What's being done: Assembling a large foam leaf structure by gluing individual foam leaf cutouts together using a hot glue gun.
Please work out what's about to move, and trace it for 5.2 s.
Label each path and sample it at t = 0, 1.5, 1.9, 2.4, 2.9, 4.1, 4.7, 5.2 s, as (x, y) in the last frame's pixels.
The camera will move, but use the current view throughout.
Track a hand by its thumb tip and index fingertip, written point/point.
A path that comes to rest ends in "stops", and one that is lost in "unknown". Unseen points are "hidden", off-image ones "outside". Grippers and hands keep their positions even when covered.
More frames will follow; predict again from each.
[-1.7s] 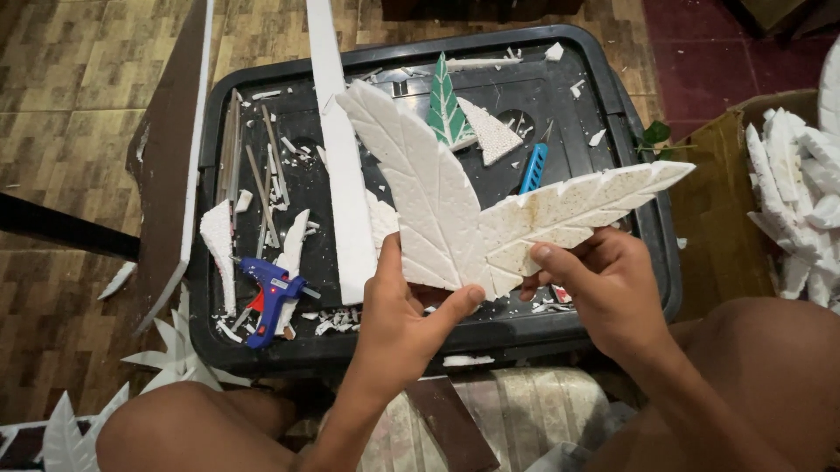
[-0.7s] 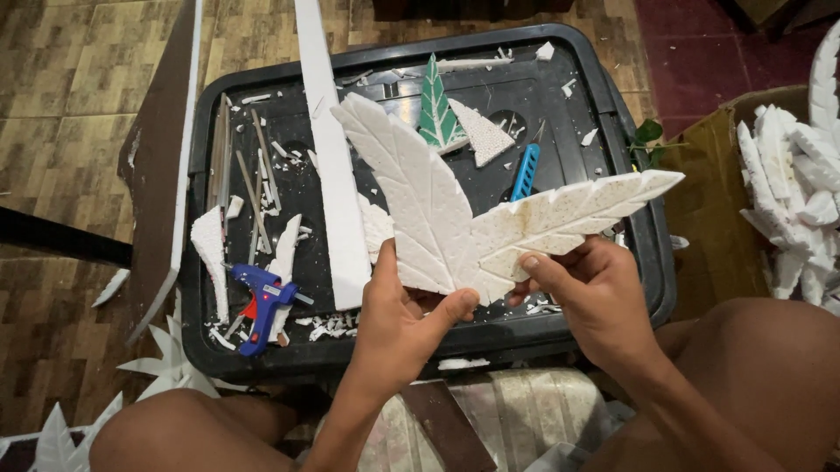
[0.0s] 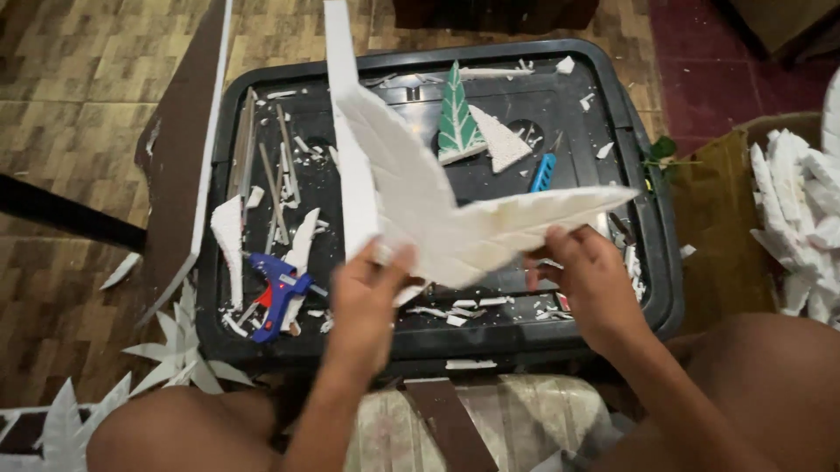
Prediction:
two-leaf white foam assembly: (449, 233) (291, 224) (301, 229) (387, 256) (347, 265) (352, 263) (402, 274) (400, 275)
green foam leaf with white back: (457, 122) (445, 107) (502, 188) (553, 254) (571, 258) (530, 223) stops
small white foam leaf piece: (501, 140) (501, 140) (501, 140) (501, 140) (501, 140) (497, 234) (497, 273) (498, 275)
left hand: (408, 253)/(410, 239) (275, 254)/(266, 251) (304, 281)/(291, 274) (405, 310)/(387, 289) (362, 314)/(341, 293) (358, 316)/(341, 305) (406, 326)/(386, 307) (405, 328)/(383, 325)
right hand: (560, 236)/(538, 235) (438, 145)/(461, 112) (530, 205)/(492, 152) (556, 253)/(543, 211) (554, 268)/(566, 235) (529, 227)/(519, 233) (535, 278)/(521, 272) (532, 279)/(518, 276)

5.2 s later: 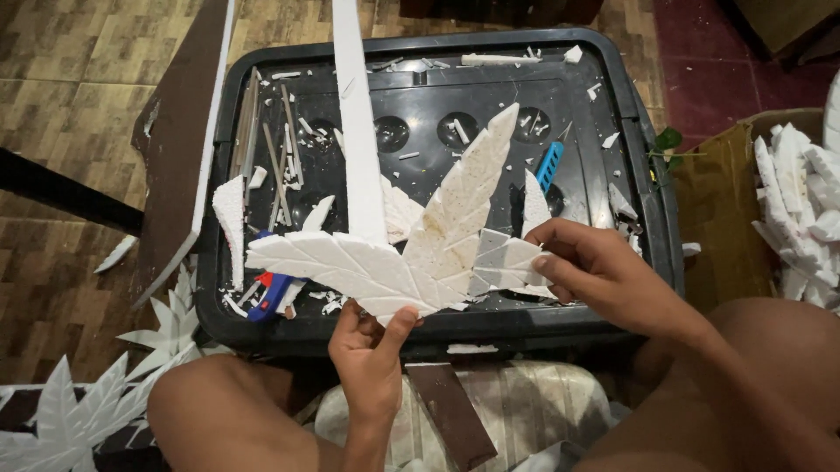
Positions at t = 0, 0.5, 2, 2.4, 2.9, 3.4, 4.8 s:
two-leaf white foam assembly: (406, 261) (404, 263) (409, 265) (411, 267) (416, 272) (427, 285) (430, 287)
small white foam leaf piece: (505, 261) (509, 260) (516, 264) (517, 266) (521, 266) (530, 267) (523, 272)
left hand: (409, 313)/(387, 310) (412, 315)/(384, 317) (416, 317)/(398, 315) (420, 321)/(400, 318) (426, 326)/(405, 343) (443, 333)/(427, 337) (445, 334)/(435, 323)

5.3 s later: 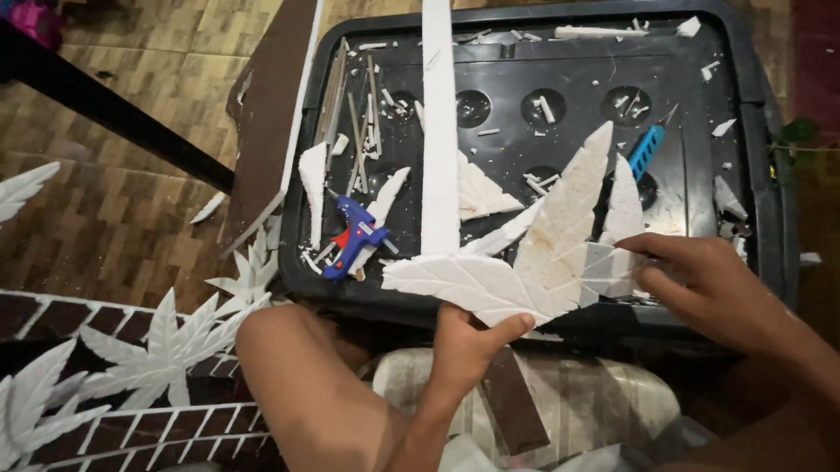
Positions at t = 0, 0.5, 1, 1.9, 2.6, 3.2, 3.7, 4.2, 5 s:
two-leaf white foam assembly: (514, 273) (512, 273) (511, 275) (508, 277) (509, 275) (507, 276) (509, 276) (375, 240) (371, 242)
small white foam leaf piece: (609, 270) (606, 272) (606, 274) (603, 276) (606, 275) (606, 275) (607, 277) (545, 193) (573, 233)
large triangular white foam leaf: (478, 190) (478, 190) (478, 190) (478, 190) (478, 190) (478, 190) (478, 190) (478, 190) (550, 149)
left hand: (525, 323)/(514, 305) (519, 320)/(513, 306) (522, 321)/(519, 308) (520, 320)/(520, 301) (519, 320)/(518, 302) (517, 321)/(520, 309) (520, 321)/(522, 307) (399, 272)/(389, 249) (394, 274)/(386, 253)
right hand: (649, 279)/(624, 255) (641, 283)/(616, 258) (642, 284)/(614, 259) (640, 285)/(614, 259) (644, 287)/(614, 257) (639, 286)/(608, 256) (642, 287)/(614, 258) (534, 207)/(527, 171) (574, 185)/(573, 179)

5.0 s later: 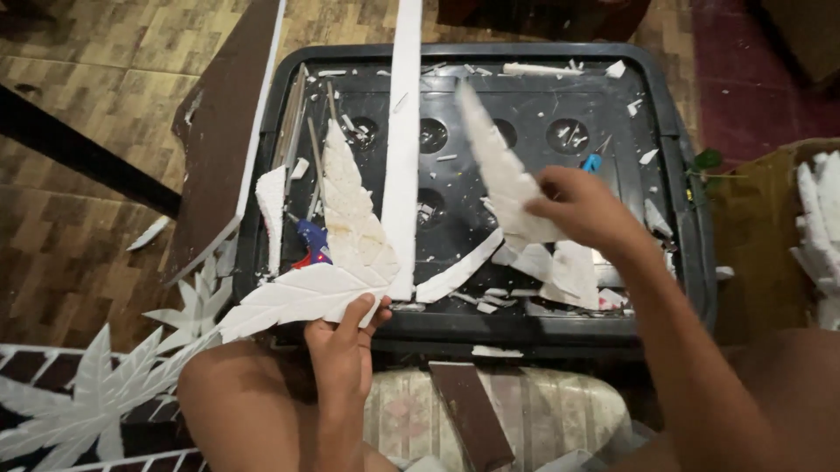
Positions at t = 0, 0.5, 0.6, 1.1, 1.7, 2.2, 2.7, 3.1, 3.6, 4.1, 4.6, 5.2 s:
two-leaf white foam assembly: (341, 269) (441, 285) (444, 285) (452, 285) (385, 270) (328, 265) (265, 278) (208, 283) (189, 298) (168, 308) (278, 276) (330, 275)
green foam leaf with white back: (572, 273) (572, 273) (572, 273) (572, 273) (572, 273) (572, 273) (572, 273) (572, 273) (572, 273) (572, 273) (577, 255) (622, 252)
large triangular white foam leaf: (509, 177) (642, 212) (629, 240) (615, 265) (768, 242) (476, 87) (473, 76) stops
narrow curved white foam leaf: (462, 269) (462, 269) (462, 269) (462, 269) (462, 269) (462, 269) (465, 267) (448, 215) stops
left hand: (365, 300)/(356, 279) (460, 326)/(463, 315) (464, 326)/(469, 315) (474, 327)/(474, 309) (408, 303)/(392, 280) (364, 294)/(347, 269) (308, 304)/(289, 289) (251, 306)/(264, 308) (236, 315)/(247, 308) (220, 321)/(226, 304) (323, 301)/(302, 282) (369, 306)/(346, 279)
right hand: (532, 210)/(531, 204) (672, 230)/(602, 203) (655, 259)/(608, 227) (602, 296)/(596, 263) (755, 271)/(755, 257) (538, 269)/(531, 232) (484, 282)/(469, 250) (574, 228)/(579, 196) (420, 232)/(416, 221) (387, 218)/(368, 205) (566, 251)/(599, 245) (632, 245)/(631, 226)

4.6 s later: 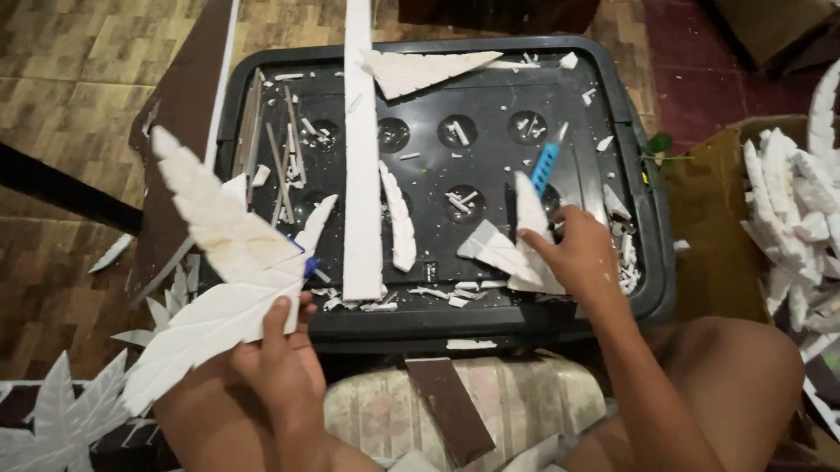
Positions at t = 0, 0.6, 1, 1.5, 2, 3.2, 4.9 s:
two-leaf white foam assembly: (234, 282) (288, 277) (326, 275) (356, 278) (414, 286) (385, 281) (413, 288)
green foam leaf with white back: (534, 239) (583, 233) (580, 230) (592, 217) (586, 258) (554, 243) (513, 240)
left hand: (284, 304)/(261, 287) (331, 305)/(307, 280) (364, 306)/(345, 281) (393, 314)/(387, 295) (441, 319)/(435, 301) (416, 318)/(402, 296) (441, 324)/(427, 300)
right hand: (526, 236)/(557, 228) (586, 225)/(585, 207) (587, 240)/(584, 220) (565, 254)/(578, 207) (588, 278)/(570, 224) (561, 258)/(555, 248) (567, 275)/(550, 230)

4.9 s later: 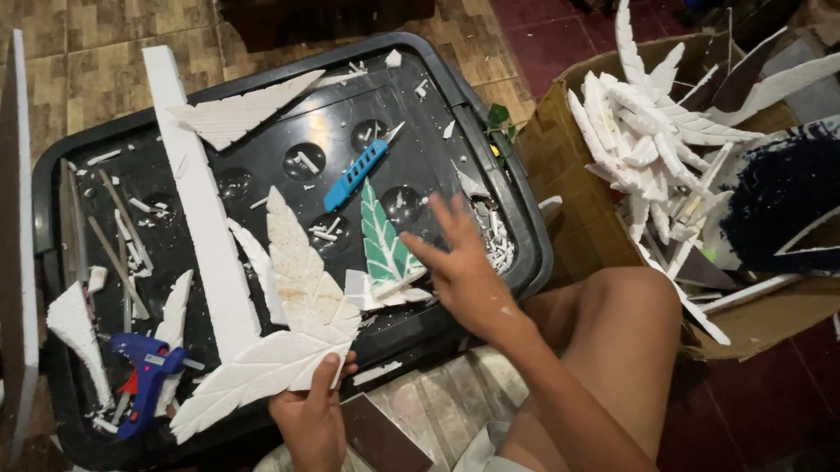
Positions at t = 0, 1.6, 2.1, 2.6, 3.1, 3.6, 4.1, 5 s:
two-leaf white foam assembly: (295, 333) (293, 332) (288, 332) (293, 330) (292, 330) (290, 330) (292, 331) (258, 331)
white foam cluster of slender leaves: (646, 142) hidden hidden (717, 204) (704, 209) (777, 210) outside hidden
white foam cluster of broad leaves: hidden (659, 135) (659, 135) (659, 135) (659, 135) (659, 135) (659, 135) (771, 111)
left hand: (331, 360)/(316, 339) (331, 359)/(312, 339) (327, 360)/(311, 341) (331, 358)/(312, 338) (331, 360)/(315, 341) (328, 358)/(306, 338) (330, 359)/(310, 339) (299, 361)/(271, 335)

